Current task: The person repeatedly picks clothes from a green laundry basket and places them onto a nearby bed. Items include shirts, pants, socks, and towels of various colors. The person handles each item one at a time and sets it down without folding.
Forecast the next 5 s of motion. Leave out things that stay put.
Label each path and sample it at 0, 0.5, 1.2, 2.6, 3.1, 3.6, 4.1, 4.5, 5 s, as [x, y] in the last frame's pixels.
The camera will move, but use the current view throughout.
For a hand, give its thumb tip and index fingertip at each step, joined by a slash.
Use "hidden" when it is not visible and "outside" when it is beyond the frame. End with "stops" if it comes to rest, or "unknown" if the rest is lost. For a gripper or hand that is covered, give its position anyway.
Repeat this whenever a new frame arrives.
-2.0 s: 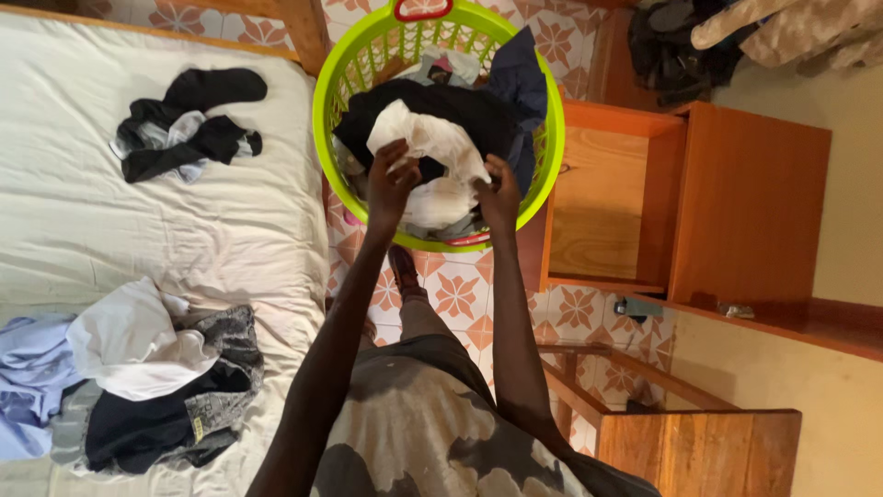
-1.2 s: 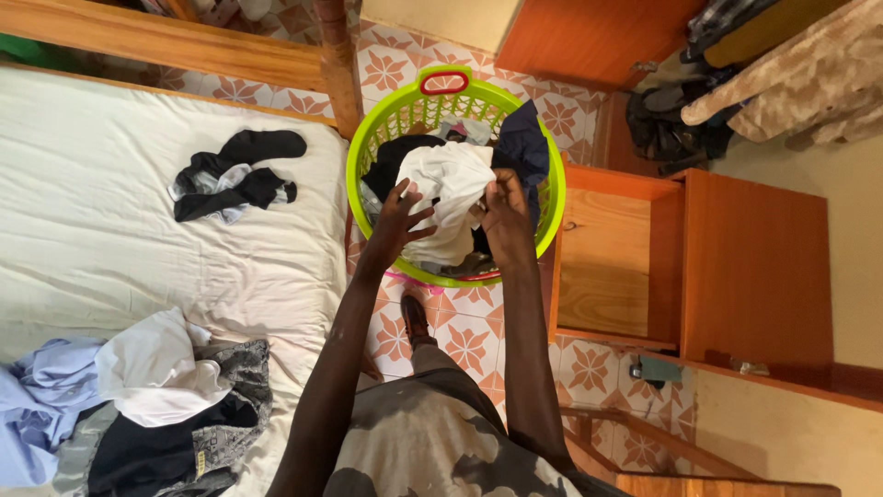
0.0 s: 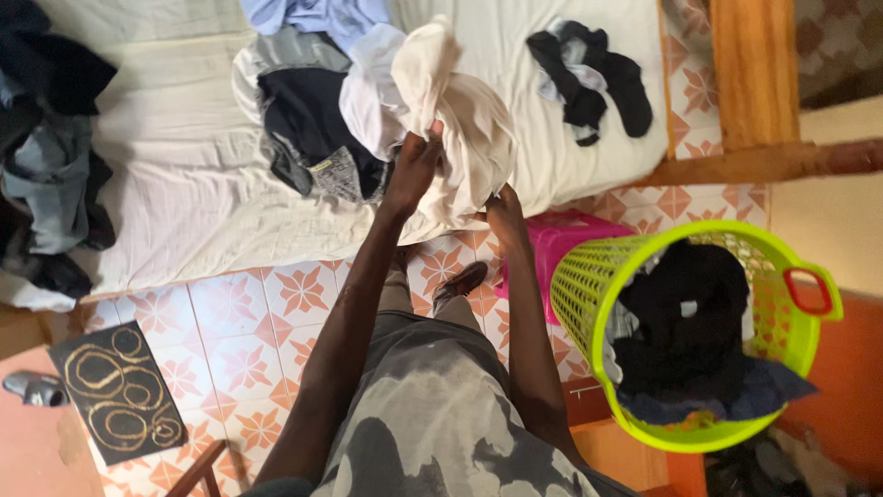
white garment: [455, 127] [406, 86] [382, 79] stops
black garment: [683, 318] [683, 318] [683, 318] [662, 317] [687, 331] [726, 303] [569, 225] [448, 197] [349, 216]
left hand: [439, 129]/[440, 153] [346, 100]/[338, 82] [440, 118]/[439, 101] [688, 322]/[697, 311] [690, 332]/[701, 304] [690, 314]/[711, 323] [517, 233]/[546, 224] [394, 224]/[395, 199] [267, 218]/[265, 196]
right hand: [483, 193]/[479, 176] [449, 144]/[449, 128] [517, 153]/[514, 140] [701, 369]/[735, 379] [807, 406]/[823, 400] [839, 441]/[880, 424] [656, 345]/[638, 347] [508, 241]/[503, 245] [363, 220]/[363, 209]

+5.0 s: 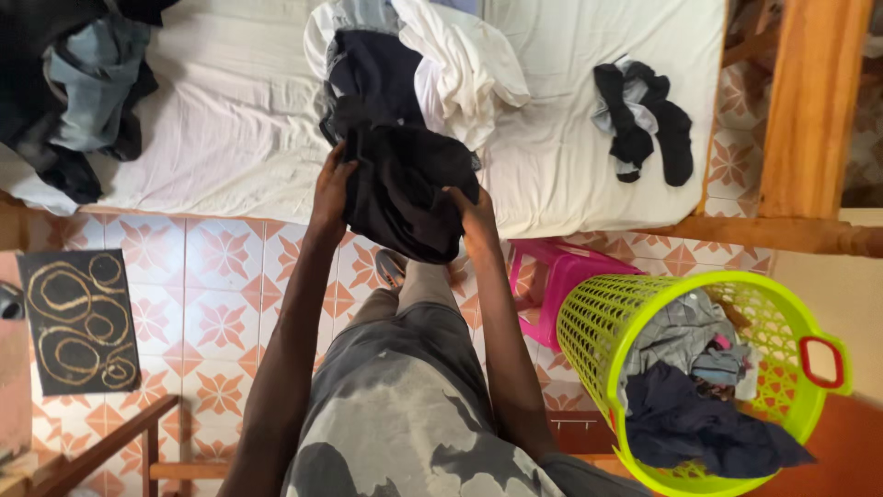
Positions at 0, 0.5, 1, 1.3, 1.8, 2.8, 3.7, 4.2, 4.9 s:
black garment: [407, 186] [384, 136] [385, 128] stops
blue-grey sock: [720, 366] [720, 366] [720, 366] [720, 366] [720, 366] [720, 366] [705, 372] [726, 319] [644, 179]
left hand: [350, 164]/[350, 142] [294, 120]/[278, 97] [324, 147]/[306, 135] [377, 156]/[367, 136] [532, 223]/[535, 197] [693, 401]/[701, 382] [683, 353]/[677, 342] [716, 319]/[734, 306] [680, 115]/[676, 128]
right hand: [447, 189]/[447, 178] [445, 132]/[469, 112] [441, 159]/[452, 146] [451, 173]/[461, 157] [592, 270]/[607, 253] [708, 460]/[715, 449] [729, 406]/[734, 394] [824, 426]/[854, 397] [758, 211]/[772, 199]

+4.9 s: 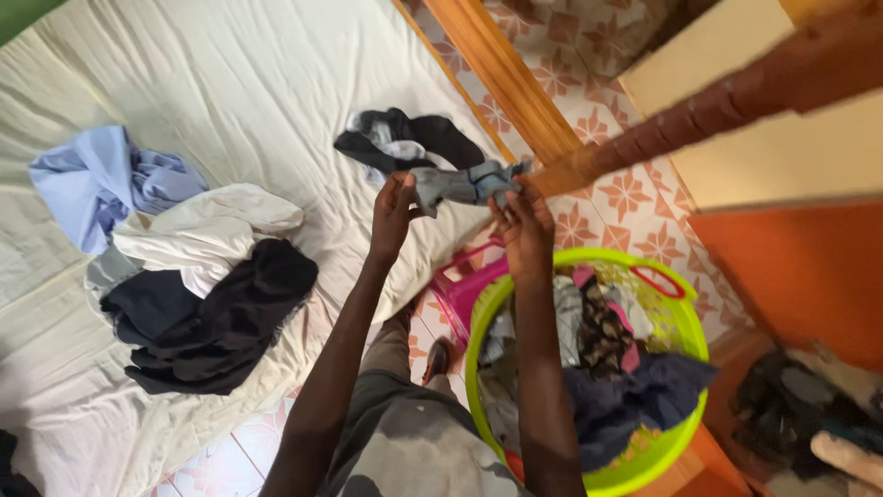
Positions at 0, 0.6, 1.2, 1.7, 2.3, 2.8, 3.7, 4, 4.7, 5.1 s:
blue-grey sock: [466, 185] [385, 138] stops
black patterned sock with pink trim: [604, 338] [604, 338] [604, 338] [607, 304] [586, 282] [570, 268] [502, 226] [470, 194] [413, 119] [413, 119]
left hand: [407, 179]/[418, 182] [379, 167]/[368, 149] [530, 208]/[538, 198] [591, 288]/[597, 281] [573, 293]/[576, 273] [585, 307]/[593, 300] [502, 222]/[505, 208] [441, 184]/[442, 172] [384, 131]/[363, 111] [485, 178]/[474, 148]
right hand: [514, 197]/[519, 179] [462, 181]/[466, 165] [583, 251]/[586, 241] [627, 327]/[651, 318] [612, 309]/[618, 306] [627, 309]/[625, 297] [596, 297]/[582, 285] [555, 240]/[558, 230] [478, 184]/[477, 169] [559, 250]/[556, 235]

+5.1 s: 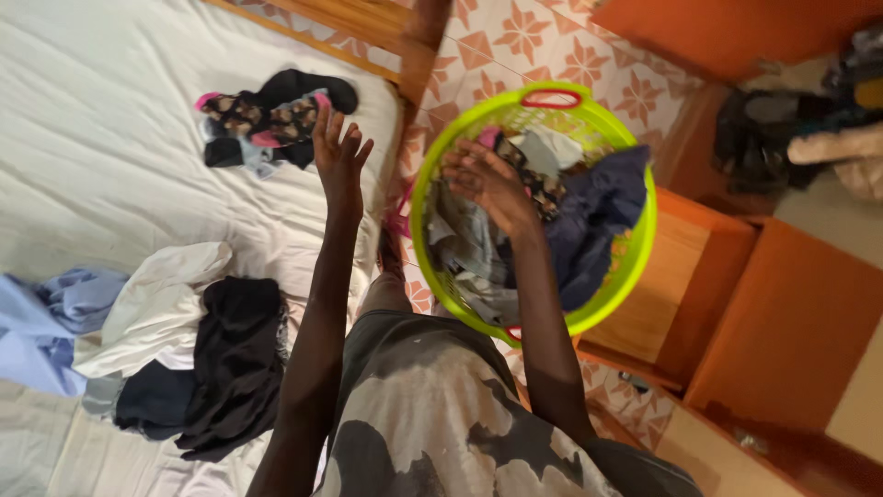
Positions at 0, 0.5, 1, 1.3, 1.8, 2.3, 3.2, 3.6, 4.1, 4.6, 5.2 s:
navy garment: [593, 228] [593, 228] [590, 191] [603, 206] [598, 198] [438, 148] [224, 303] [70, 332] stops
left hand: [354, 136]/[323, 110] [499, 161]/[481, 127] [541, 234]/[542, 187] [562, 248]/[584, 177] [563, 192]/[570, 172] [437, 239]/[434, 219] [82, 493]/outside outside [130, 401]/[97, 397] [272, 294]/[249, 273] [437, 244]/[429, 218]
right hand: [471, 162]/[461, 144] [600, 207]/[599, 194] [576, 218]/[584, 224] [614, 222]/[614, 228] [712, 214]/[703, 215] [578, 189]/[565, 189] [253, 337]/[244, 335] [124, 437]/[108, 390] [184, 365]/[179, 340] [340, 293]/[340, 266] [522, 242]/[524, 227]

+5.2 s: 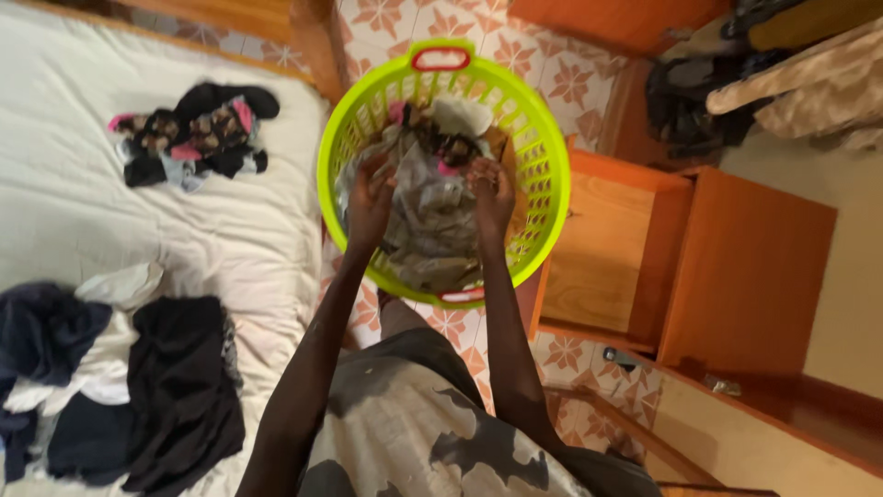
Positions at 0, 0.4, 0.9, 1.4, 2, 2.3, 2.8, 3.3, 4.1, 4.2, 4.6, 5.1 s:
black patterned sock with pink trim: [435, 138] [436, 129] [427, 143] [430, 154] [265, 151] [215, 139] [225, 145] stops
grey checked shirt: [425, 207] [425, 207] [425, 207] [425, 207] [425, 207] [425, 207] [425, 207] [425, 207] [425, 207] [409, 181] [406, 180] [433, 169]
left hand: [392, 179]/[380, 155] [397, 160]/[389, 139] [402, 173]/[393, 135] [395, 175]/[398, 158] [182, 147]/[189, 137] [67, 118]/[87, 107] [104, 123]/[103, 112] [259, 117]/[259, 101] [386, 169]/[383, 152] [385, 176]/[381, 159] [385, 191]/[374, 169] [421, 237]/[374, 144]
right hand: [481, 172]/[482, 159] [447, 156]/[470, 129] [449, 149]/[443, 148] [440, 140]/[417, 131] [263, 149]/[267, 134] [222, 147]/[225, 133] [237, 147]/[242, 142] [353, 143]/[358, 132] [407, 212]/[447, 159] [419, 214]/[447, 166] [429, 186]/[443, 176] [485, 156]/[478, 142]

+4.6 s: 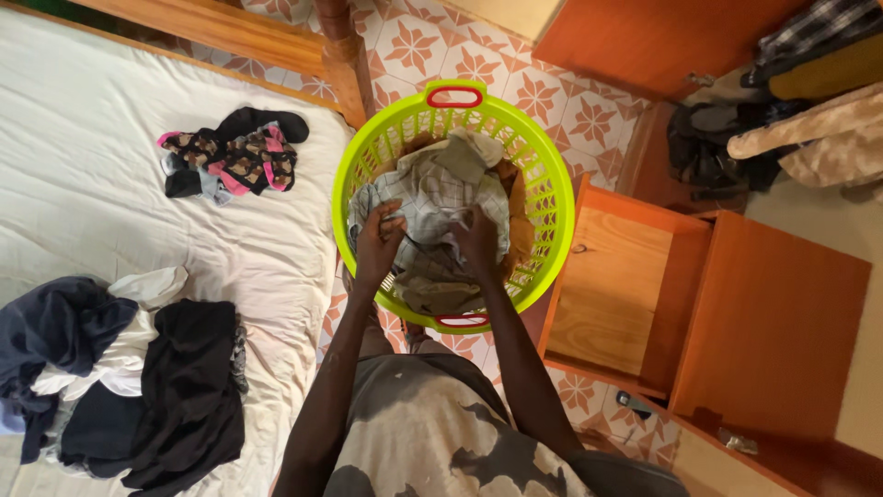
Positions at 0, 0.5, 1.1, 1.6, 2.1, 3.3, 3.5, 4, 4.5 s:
grey checked shirt: [428, 214] [454, 205] [440, 197] [319, 233] [258, 284] [114, 397] [97, 389] stops
left hand: [405, 225]/[397, 204] [438, 273]/[398, 181] [376, 213]/[365, 194] [256, 265]/[262, 237] [181, 361]/[185, 332] outside outside [173, 352]/[124, 344] [344, 278]/[319, 250]
right hand: [449, 222]/[463, 212] [505, 197]/[500, 183] [536, 198]/[525, 169] [398, 263]/[389, 192] [344, 249]/[339, 235] [64, 457]/[61, 422] [75, 449]/[73, 417] [232, 332]/[233, 303] [428, 269]/[429, 249]

